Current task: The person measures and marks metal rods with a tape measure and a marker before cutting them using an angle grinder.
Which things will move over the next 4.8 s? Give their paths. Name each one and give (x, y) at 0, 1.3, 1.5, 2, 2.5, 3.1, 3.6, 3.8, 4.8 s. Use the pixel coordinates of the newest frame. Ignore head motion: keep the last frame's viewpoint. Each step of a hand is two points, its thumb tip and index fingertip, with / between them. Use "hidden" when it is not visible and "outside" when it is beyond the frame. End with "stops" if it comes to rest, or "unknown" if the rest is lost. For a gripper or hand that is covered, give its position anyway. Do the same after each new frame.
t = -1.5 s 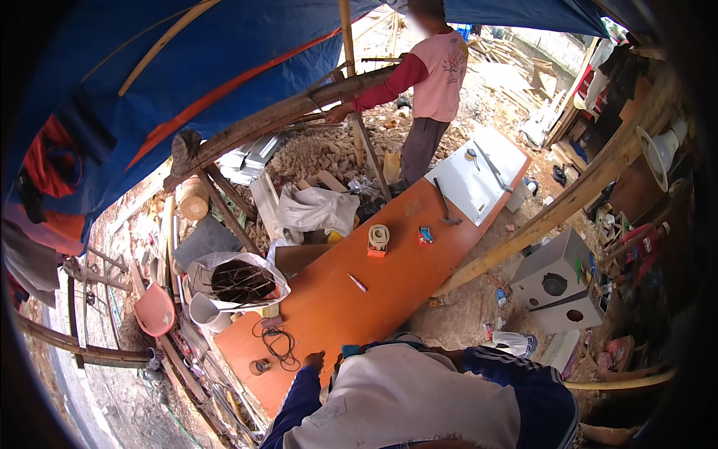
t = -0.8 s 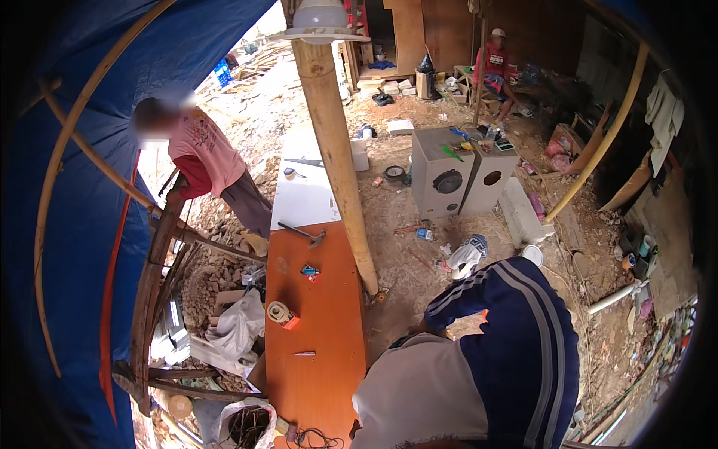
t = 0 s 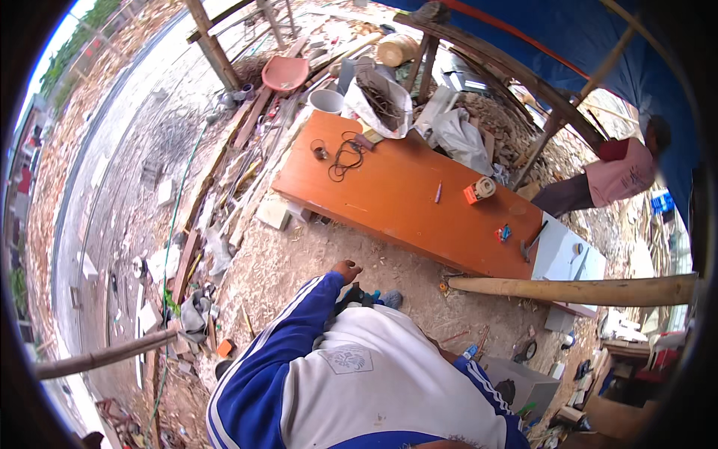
left hand: (361, 269)/(352, 265) (188, 345)/(199, 343) (181, 337)/(190, 335) (169, 363)/(178, 364) (141, 304)/(150, 304) (107, 277)/(111, 280) (92, 266)/(97, 268) (93, 268)/(98, 271) (73, 261)/(75, 263)
right hand: (413, 335)/(414, 319) (197, 221)/(204, 211) (148, 218)/(153, 213) (186, 252)/(194, 246) (137, 217)/(142, 210) (105, 220)/(110, 218) (104, 217)/(109, 216) (93, 214)/(97, 212) (80, 222)/(83, 221)

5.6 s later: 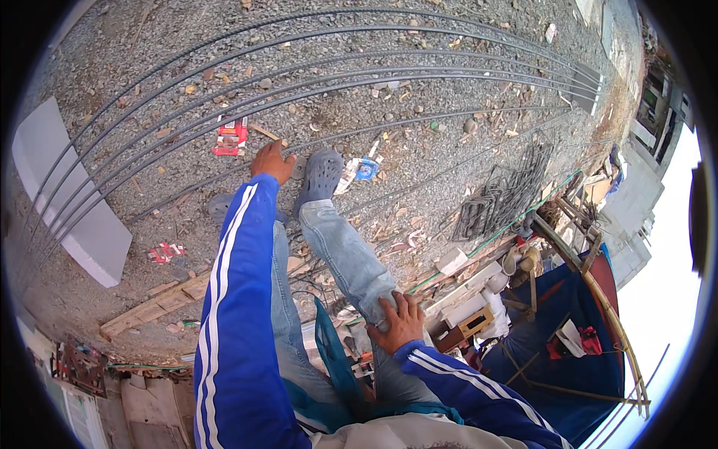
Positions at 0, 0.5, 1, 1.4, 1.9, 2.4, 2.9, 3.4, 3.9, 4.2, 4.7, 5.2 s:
long steel rebar rod: (365, 128) (400, 169) (413, 334) (278, 365) (148, 335) (108, 362) (115, 398) (116, 388) (105, 382) (95, 377) (56, 368) hidden
left hand: (294, 157)/(277, 140) (322, 225)/(299, 223) outside unknown
right hand: (373, 327)/(384, 300) (361, 328)/(374, 301) (475, 349)/(487, 329) (489, 418)/(491, 389) (304, 434)/(367, 388) (144, 428)/(183, 417) (117, 434)/(139, 431) (112, 417)/(132, 414) (104, 420)/(122, 420) (96, 416)/(113, 417) (65, 391)/(75, 384) unknown

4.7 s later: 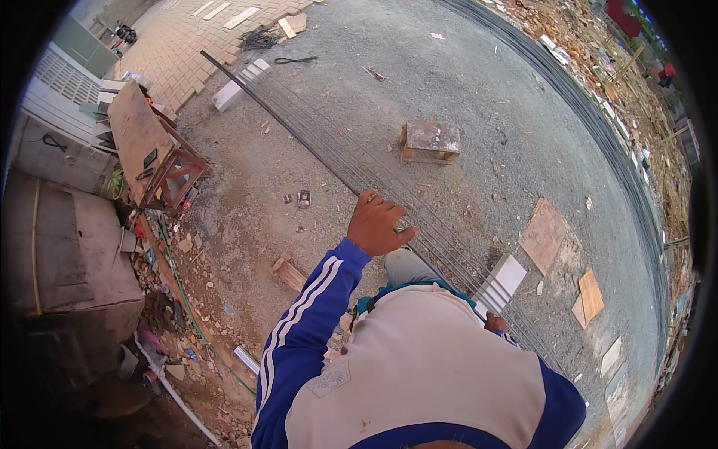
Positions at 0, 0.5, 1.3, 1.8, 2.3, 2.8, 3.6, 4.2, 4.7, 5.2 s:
long steel rebar rod: (443, 276) (422, 223) (398, 254) (424, 285) (479, 312) (479, 312) (479, 312) hidden hidden hidden
left hand: (414, 230)/(402, 213) (326, 123)/(322, 115) (291, 153)/(287, 149) (323, 175)/(321, 169) (380, 213)/(383, 210) (472, 282)/(471, 277) (506, 338)/(500, 330) (558, 390)/(555, 384) (536, 416)/(536, 409) outside
right hand: (488, 311)/(489, 323) (431, 231)/(429, 247) (317, 256)/(312, 263) (287, 308)/(282, 308) (299, 310)/(294, 309) (359, 329)/(350, 323) (467, 425)/(460, 422) (482, 431)/(476, 427) outside outside

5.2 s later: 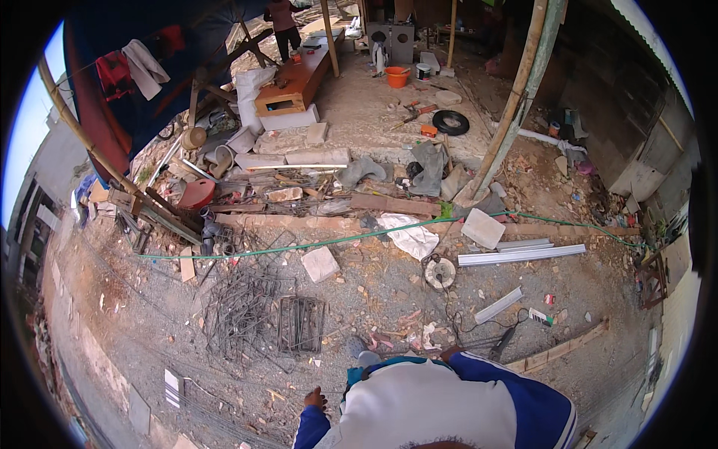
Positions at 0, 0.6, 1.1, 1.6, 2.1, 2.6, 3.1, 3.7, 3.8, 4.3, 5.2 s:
left hand: (316, 388)/(318, 393) (309, 293)/(311, 298) (310, 273)/(310, 282) (309, 211)/(308, 222) (306, 131)/(307, 136) (321, 90)/(321, 94) (315, 62)/(315, 65) outside stops
right hand: (436, 356)/(439, 357) (411, 312)/(415, 317) (424, 241)/(427, 243) (397, 204)/(402, 211) (389, 150)/(394, 155) (382, 77)/(385, 80) (375, 79)/(377, 81) (339, 23)/(341, 24) (332, 18)/(334, 18) (317, 23)/(320, 25) (323, 23)/(322, 28)

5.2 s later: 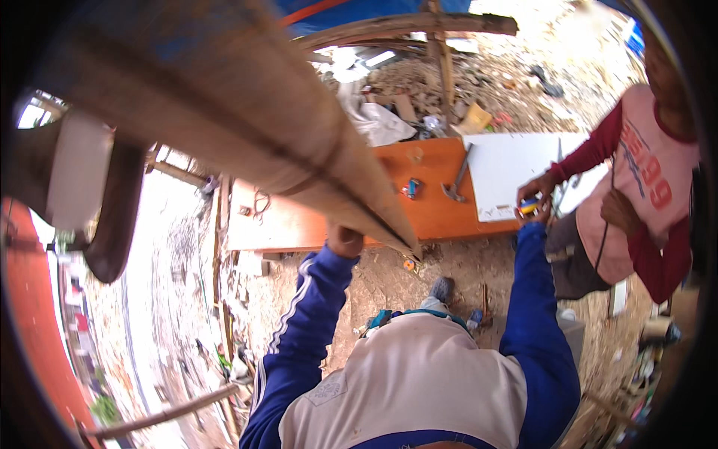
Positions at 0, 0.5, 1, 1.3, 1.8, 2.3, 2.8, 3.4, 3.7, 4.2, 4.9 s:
blue and yellow tape measure: (528, 208) (537, 211) (371, 232) (301, 239) (192, 333) (168, 328) (149, 323) (137, 321) (136, 330) (130, 335) (129, 351)
left hand: (338, 227)/(363, 172) (294, 313)/(308, 302) (237, 340)/(249, 332) (209, 322)/(220, 318) (173, 335)/(175, 324) (143, 329)/(147, 330) (137, 328)/(138, 321) (123, 321)/(126, 320) (124, 327)/(127, 328) (121, 333)/(123, 333) (122, 344)/(124, 345)
right hand: (549, 199)/(538, 198) (434, 232)/(432, 238) (360, 264)/(364, 272) (263, 245)/(268, 251) (168, 335)/(164, 333) (148, 327)/(153, 329) (133, 320)/(136, 322) (122, 317)/(124, 317) (114, 312)/(116, 312) (114, 326)/(114, 327) (120, 329)/(122, 330)

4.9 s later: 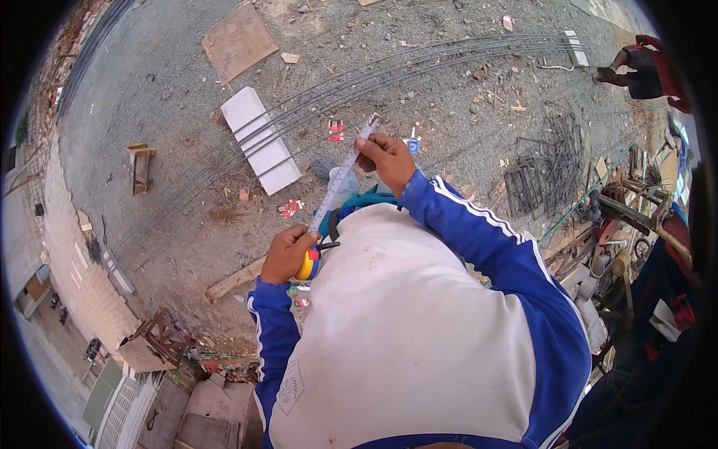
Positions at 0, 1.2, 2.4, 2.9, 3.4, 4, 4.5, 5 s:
blue and yellow tape measure: (306, 264) (174, 243) (271, 169) (226, 209) (196, 234) (215, 234) (232, 244) (245, 228)
left hand: (309, 233)/(312, 238) (185, 229)/(189, 231) (278, 158)/(280, 162) (237, 196)/(240, 201) (203, 221)/(207, 225) (219, 221)/(224, 224) (226, 227)/(232, 225) (203, 225)/(206, 221)
right hand: (370, 139)/(366, 148) (412, 134)/(403, 133) (345, 288)/(343, 286) (302, 230)/(301, 233) (240, 276)/(244, 275) (273, 214)/(280, 215) (223, 226)/(236, 219) (237, 228)/(250, 220)

